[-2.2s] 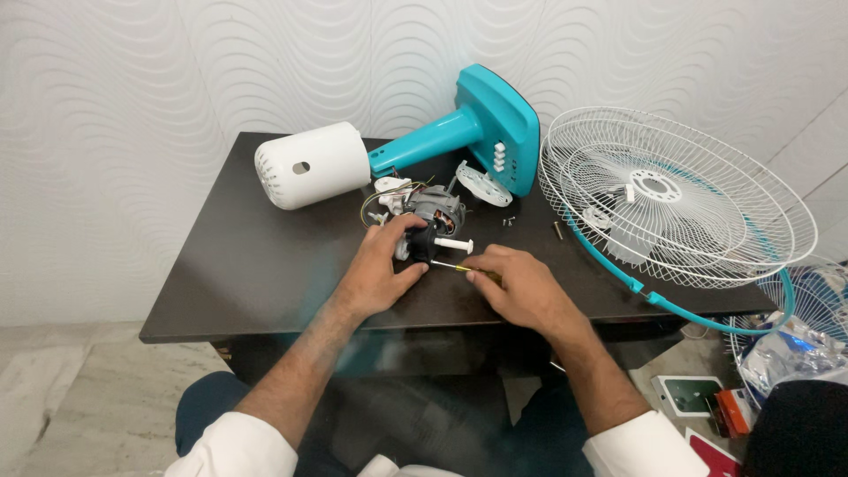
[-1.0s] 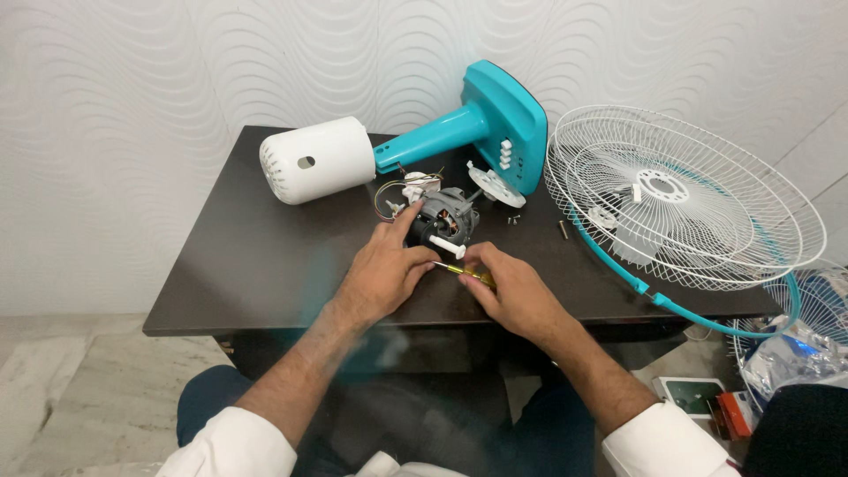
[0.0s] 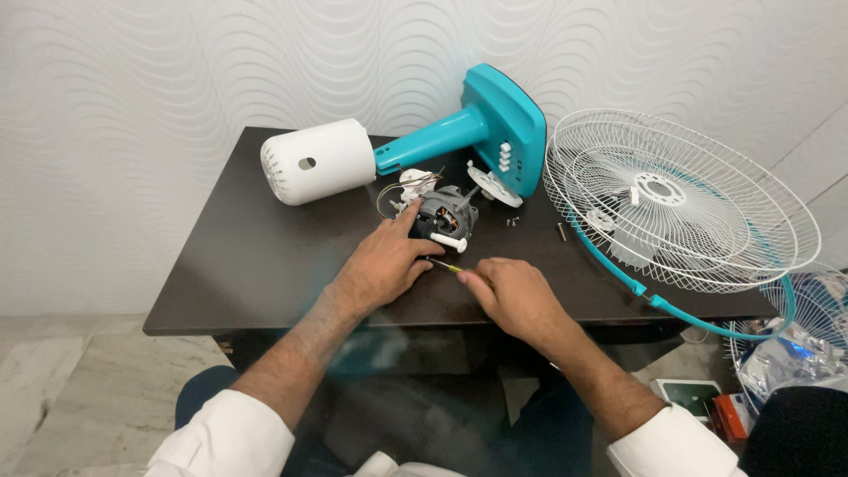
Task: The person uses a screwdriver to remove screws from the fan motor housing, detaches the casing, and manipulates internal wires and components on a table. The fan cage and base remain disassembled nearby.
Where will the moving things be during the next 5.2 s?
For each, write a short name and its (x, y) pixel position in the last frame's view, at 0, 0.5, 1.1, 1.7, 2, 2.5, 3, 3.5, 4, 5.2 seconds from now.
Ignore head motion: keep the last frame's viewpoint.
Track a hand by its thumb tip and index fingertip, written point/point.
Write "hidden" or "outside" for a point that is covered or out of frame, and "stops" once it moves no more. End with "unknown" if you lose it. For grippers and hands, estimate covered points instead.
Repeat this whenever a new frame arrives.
yellow-handled screwdriver: (457, 270) (462, 270) (460, 264) (463, 265) (468, 266) (478, 262) (481, 258) (480, 258) (483, 258) (530, 258)
fan motor assembly with wires and white bracket: (443, 219) (443, 218) (444, 216) (445, 215) (445, 214) (448, 212) (446, 210) (444, 208) (448, 212) (451, 235)
left hand: (427, 272)/(440, 251) (431, 270)/(443, 246) (432, 269)/(446, 242) (435, 268)/(451, 240) (437, 266)/(452, 239) (444, 263)/(459, 237) (445, 263)/(458, 236) (430, 253)/(460, 234) (434, 252)/(459, 239) (403, 222)/(399, 209)
right hand: (459, 276)/(474, 280) (460, 280)/(478, 275) (460, 267)/(483, 274) (464, 266)/(485, 281) (463, 272)/(482, 273) (472, 269)/(494, 268) (480, 269)/(496, 257) (481, 269)/(489, 258) (491, 266)/(494, 268) (522, 261)/(521, 266)

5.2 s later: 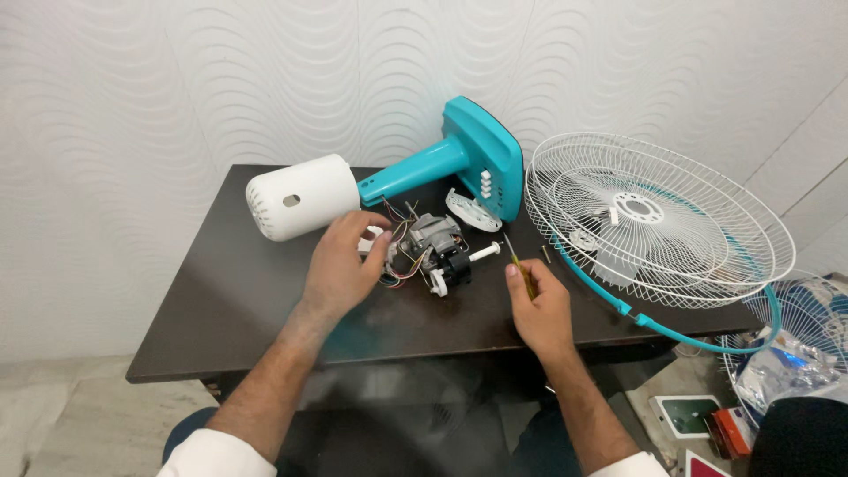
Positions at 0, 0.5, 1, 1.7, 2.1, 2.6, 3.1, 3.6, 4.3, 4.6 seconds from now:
yellow-handled screwdriver: (519, 266) (498, 237) (506, 241) (513, 219) (527, 219) (451, 256) (459, 239) (456, 255) (455, 226) (460, 220)
fan motor assembly with wires and white bracket: (439, 248) (441, 234) (445, 235) (455, 232) (455, 231) (451, 227) (446, 227) (444, 239) (428, 260) (424, 271)
left hand: (390, 237)/(386, 223) (392, 250)/(383, 253) (333, 223)/(328, 218) (360, 243)/(355, 218) (394, 271)/(399, 229) (390, 274)/(396, 235) (384, 279)/(388, 243) (390, 258)/(393, 234) (412, 236)/(394, 222) (419, 264)/(408, 225)
right hand: (511, 269)/(510, 274) (488, 233)/(478, 238) (496, 238)/(487, 244) (507, 222)/(498, 223) (510, 215)/(519, 211) (441, 258)/(451, 221) (446, 249)/(455, 213) (442, 259)/(449, 227) (448, 226)/(449, 221) (461, 221)/(464, 224)

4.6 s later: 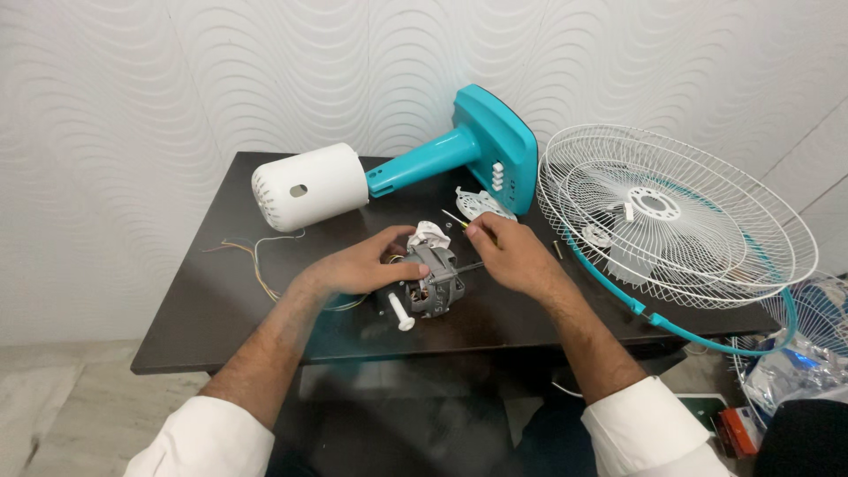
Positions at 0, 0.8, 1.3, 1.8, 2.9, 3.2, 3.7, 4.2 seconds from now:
fan motor assembly with wires and white bracket: (429, 278) (443, 275) (447, 271) (449, 255) (450, 265) stops
left hand: (425, 271)/(414, 229) (416, 250)/(425, 239) (416, 243)/(424, 233) (419, 230)/(425, 221) (411, 244)/(416, 232) stops

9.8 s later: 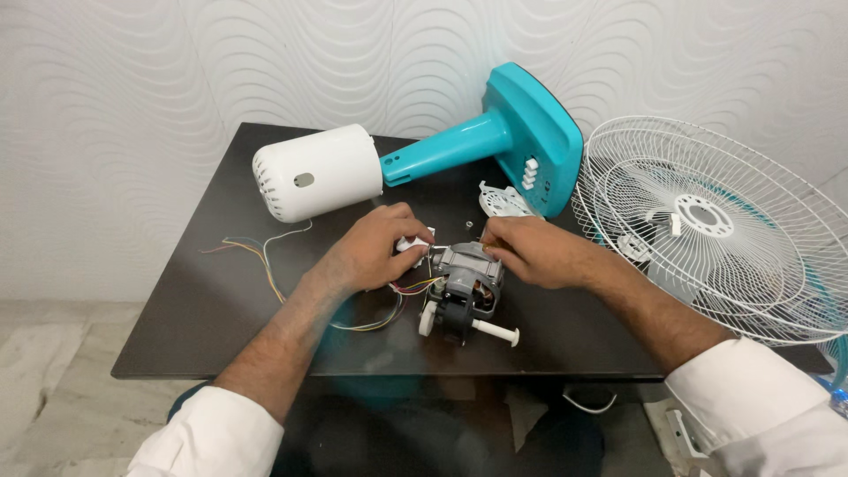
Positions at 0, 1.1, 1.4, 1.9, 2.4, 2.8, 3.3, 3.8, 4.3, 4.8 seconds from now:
right hand: (489, 257)/(491, 251) (488, 257)/(492, 247) (489, 258)/(484, 240) (486, 254)/(492, 255) (486, 244)/(482, 241) (484, 245)/(479, 241) (488, 241)/(479, 239) (489, 236)/(481, 234) (494, 239)/(486, 240) (493, 241)/(484, 239)

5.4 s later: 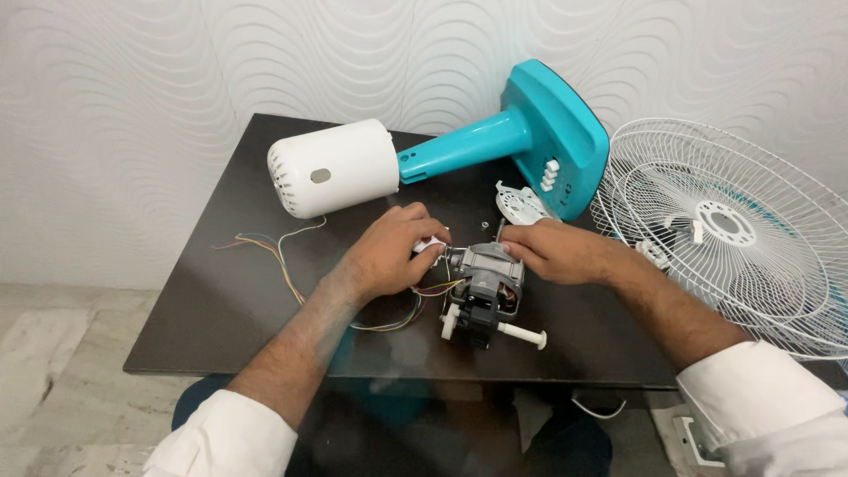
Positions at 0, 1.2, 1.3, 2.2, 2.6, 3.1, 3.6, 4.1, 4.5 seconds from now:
right hand: (505, 252)/(510, 257) (503, 247)/(504, 255) (503, 249)/(506, 257) (507, 252)/(497, 250) (508, 257)/(496, 250) (511, 257)/(498, 244) (508, 257)/(493, 237) (504, 258)/(489, 242) (508, 243)/(515, 260)

